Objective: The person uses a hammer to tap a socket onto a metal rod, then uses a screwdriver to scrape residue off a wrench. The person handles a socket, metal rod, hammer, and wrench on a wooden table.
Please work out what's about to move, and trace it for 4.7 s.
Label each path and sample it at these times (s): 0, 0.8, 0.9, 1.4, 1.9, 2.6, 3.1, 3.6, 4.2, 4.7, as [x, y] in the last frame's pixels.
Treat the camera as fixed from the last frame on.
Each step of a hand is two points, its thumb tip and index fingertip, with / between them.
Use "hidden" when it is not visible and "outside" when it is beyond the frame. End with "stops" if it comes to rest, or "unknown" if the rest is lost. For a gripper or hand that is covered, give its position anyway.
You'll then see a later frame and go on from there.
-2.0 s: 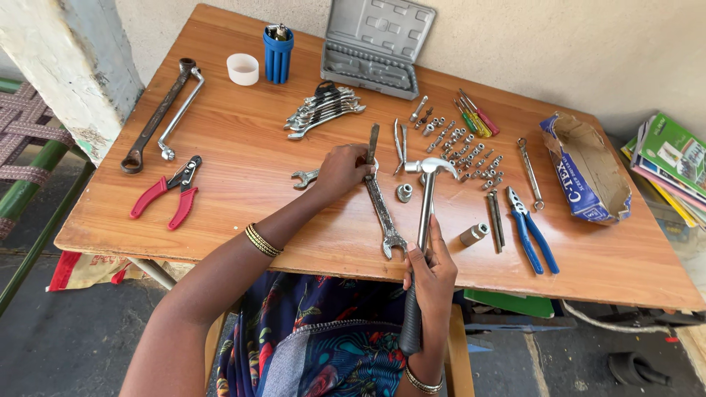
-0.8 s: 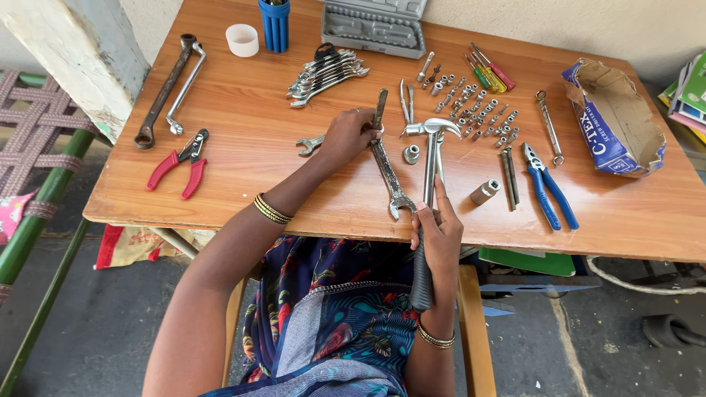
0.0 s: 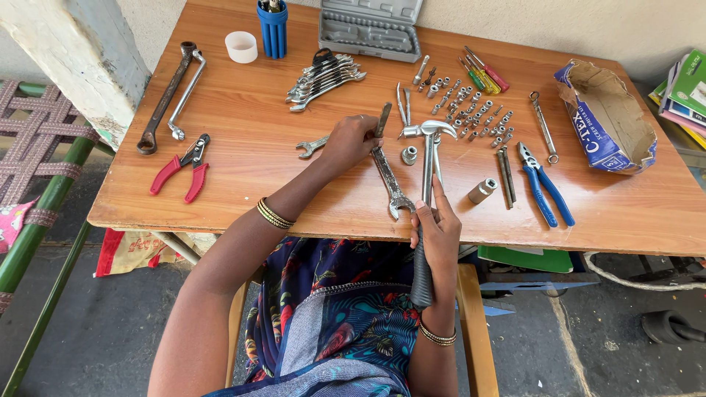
steel claw hammer with black grip: [426, 201] [410, 197] [404, 200] [419, 202] [428, 207] [433, 208] [405, 202] [420, 201] [434, 212] [447, 217]
thin flat metal rod (chisel): [382, 125] [387, 135] [382, 135] [384, 135] [387, 130] [389, 134] [387, 134] [390, 140] [391, 144] [394, 144]
left hand: [380, 141]/[375, 137] [380, 146]/[377, 141] [379, 144]/[376, 141] [377, 144]/[376, 142] [383, 144]/[380, 140] [382, 149]/[379, 148] [383, 147]/[379, 144] [383, 150]/[380, 146] [385, 155]/[382, 154] [385, 156]/[382, 155]
right hand: [418, 204]/[433, 177] [397, 216]/[422, 188] [394, 222]/[415, 192] [405, 221]/[431, 192] [411, 228]/[438, 198] [412, 236]/[443, 205] [392, 221]/[415, 192] [403, 227]/[429, 198] [419, 227]/[446, 198] [427, 241]/[461, 210]

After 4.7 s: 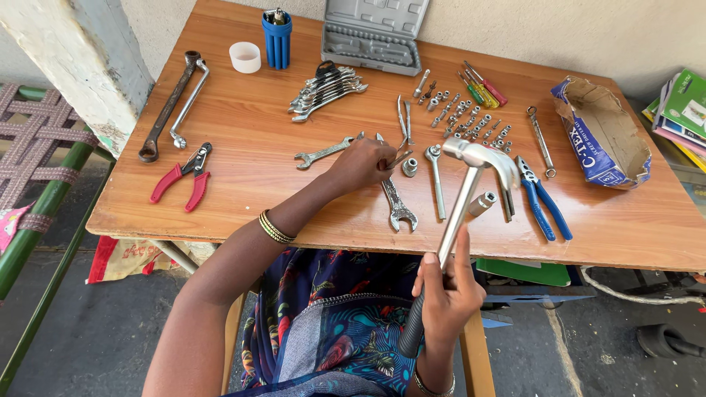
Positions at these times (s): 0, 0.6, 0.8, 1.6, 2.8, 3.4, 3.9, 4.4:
steel claw hammer with black grip: [450, 232] [434, 231] [420, 232] [422, 230] [419, 232] [424, 232] [427, 230] [405, 229]
thin flat metal rod (chisel): [397, 159] [393, 162] [395, 160] [392, 159] [388, 157] [387, 152] [389, 145] [385, 143]
left hand: [388, 170]/[385, 169] [387, 167]/[385, 166] [388, 167]/[386, 164] [386, 165]/[383, 161] [384, 162]/[383, 156] [381, 157]/[378, 156] [381, 158]/[381, 152] [381, 156]/[379, 150]
right hand: [430, 254]/[464, 225] [418, 250]/[445, 219] [408, 248]/[432, 214] [409, 249]/[434, 214] [407, 252]/[430, 223] [410, 252]/[435, 223] [409, 252]/[433, 225] [394, 243]/[415, 216]

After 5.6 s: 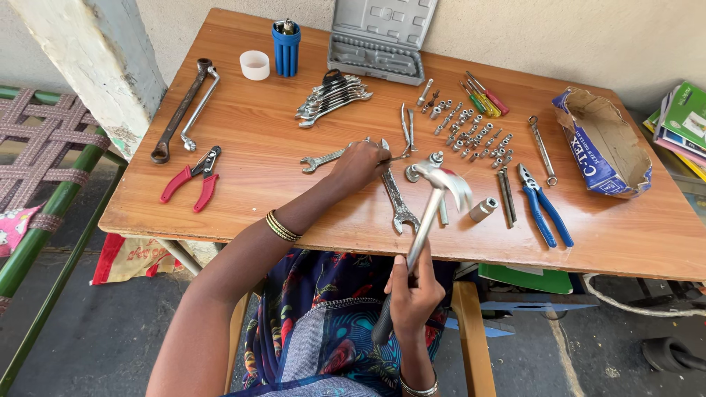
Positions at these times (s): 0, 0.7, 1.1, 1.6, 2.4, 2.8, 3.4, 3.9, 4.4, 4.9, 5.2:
steel claw hammer with black grip: [420, 237] [409, 234] [421, 234] [416, 236] [405, 229] [427, 231] [413, 234] [410, 236] [403, 225] [410, 228] [425, 227]
right hand: [401, 257]/[422, 232] [397, 247]/[420, 224] [400, 248]/[427, 223] [399, 251]/[418, 223] [391, 242]/[412, 215] [406, 243]/[434, 218] [396, 248]/[415, 221] [396, 249]/[413, 223] [392, 231]/[402, 204] [395, 238]/[413, 209] [405, 242]/[431, 214]

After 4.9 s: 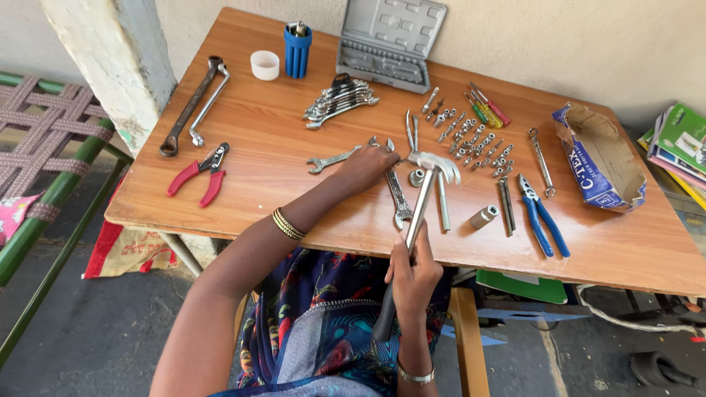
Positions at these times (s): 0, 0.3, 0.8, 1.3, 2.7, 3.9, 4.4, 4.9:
steel claw hammer with black grip: [413, 232] [428, 230] [422, 234] [421, 237] [407, 233] [432, 239] [428, 238] [418, 231]
right hand: [398, 240]/[416, 213] [408, 244]/[434, 218] [405, 246]/[427, 219] [404, 247]/[423, 222] [396, 239]/[417, 214] [416, 254]/[437, 229] [410, 251]/[437, 228] [406, 238]/[430, 215]

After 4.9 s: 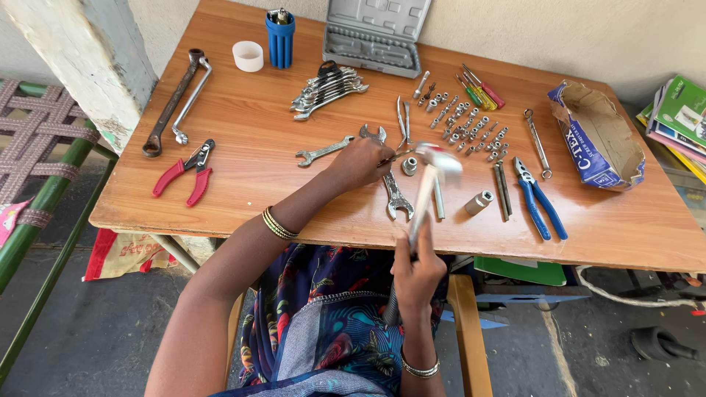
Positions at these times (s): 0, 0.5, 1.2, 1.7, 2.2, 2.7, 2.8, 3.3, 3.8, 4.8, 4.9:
steel claw hammer with black grip: [415, 224] [438, 230] [438, 233] [435, 231] [437, 233] [441, 234] [432, 231] [445, 238] [440, 236] [442, 237] [429, 232]
thin flat metal rod (chisel): [395, 157] [399, 158] [397, 163] stops
left hand: [388, 164]/[385, 162] [390, 166]/[387, 166] [390, 173]/[386, 173] [389, 173]/[386, 170] [390, 178]/[388, 173] stops
right hand: [403, 232]/[427, 207] [420, 244]/[443, 218] [419, 248]/[446, 224] [416, 244]/[442, 220] [420, 248]/[442, 223] [421, 253]/[446, 227] [414, 244]/[438, 219] [423, 257]/[451, 232] [422, 255]/[445, 228] [421, 256]/[448, 233] [414, 246]/[439, 222]

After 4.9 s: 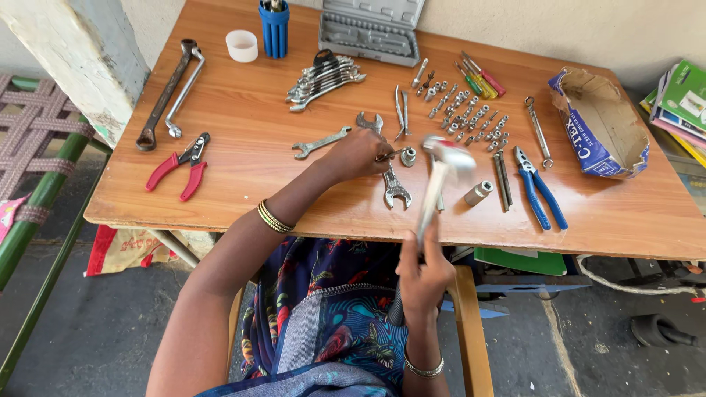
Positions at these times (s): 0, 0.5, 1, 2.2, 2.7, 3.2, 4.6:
steel claw hammer with black grip: [425, 218] [437, 220] [433, 219] [422, 221] [428, 220] [421, 215] [439, 222]
thin flat metal rod (chisel): [392, 153] [392, 150] [391, 153] [386, 149] [386, 138] [384, 145] [390, 145]

